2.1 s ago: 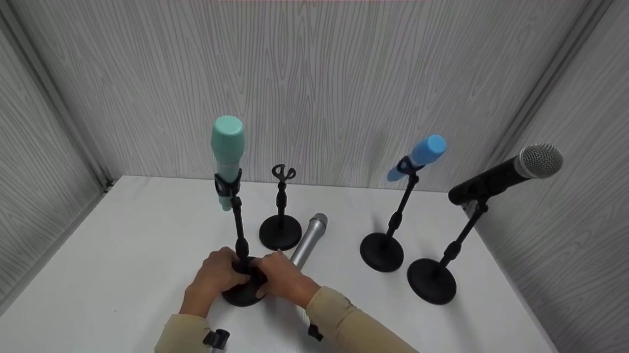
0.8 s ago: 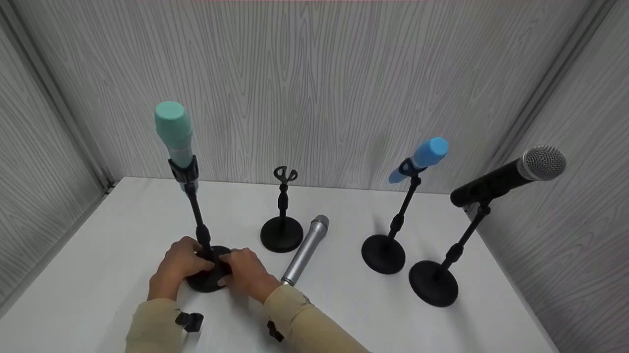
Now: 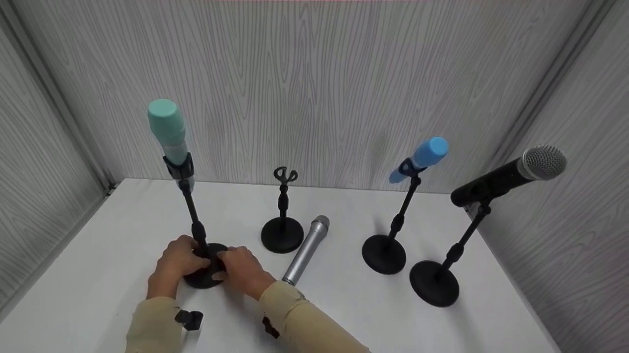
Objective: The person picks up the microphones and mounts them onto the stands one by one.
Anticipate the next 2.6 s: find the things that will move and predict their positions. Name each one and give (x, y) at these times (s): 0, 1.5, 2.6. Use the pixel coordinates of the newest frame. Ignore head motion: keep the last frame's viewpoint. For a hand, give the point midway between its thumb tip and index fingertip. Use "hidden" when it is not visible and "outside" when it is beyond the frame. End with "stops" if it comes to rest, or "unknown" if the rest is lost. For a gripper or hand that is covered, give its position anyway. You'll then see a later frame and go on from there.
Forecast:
silver microphone: (306, 251) (317, 258) (338, 244)
left hand: (199, 250) (244, 263) (274, 221)
right hand: (212, 263) (311, 242) (328, 233)

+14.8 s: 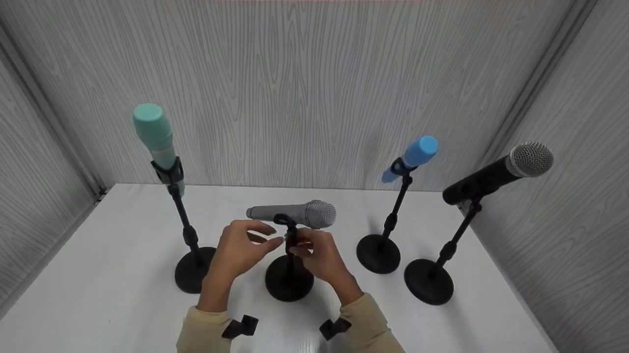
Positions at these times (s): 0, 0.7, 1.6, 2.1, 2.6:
silver microphone: (292, 213) (297, 214) (293, 215) (294, 206) (299, 196)
left hand: (276, 232) (286, 224) (290, 219) (286, 211) (288, 204)

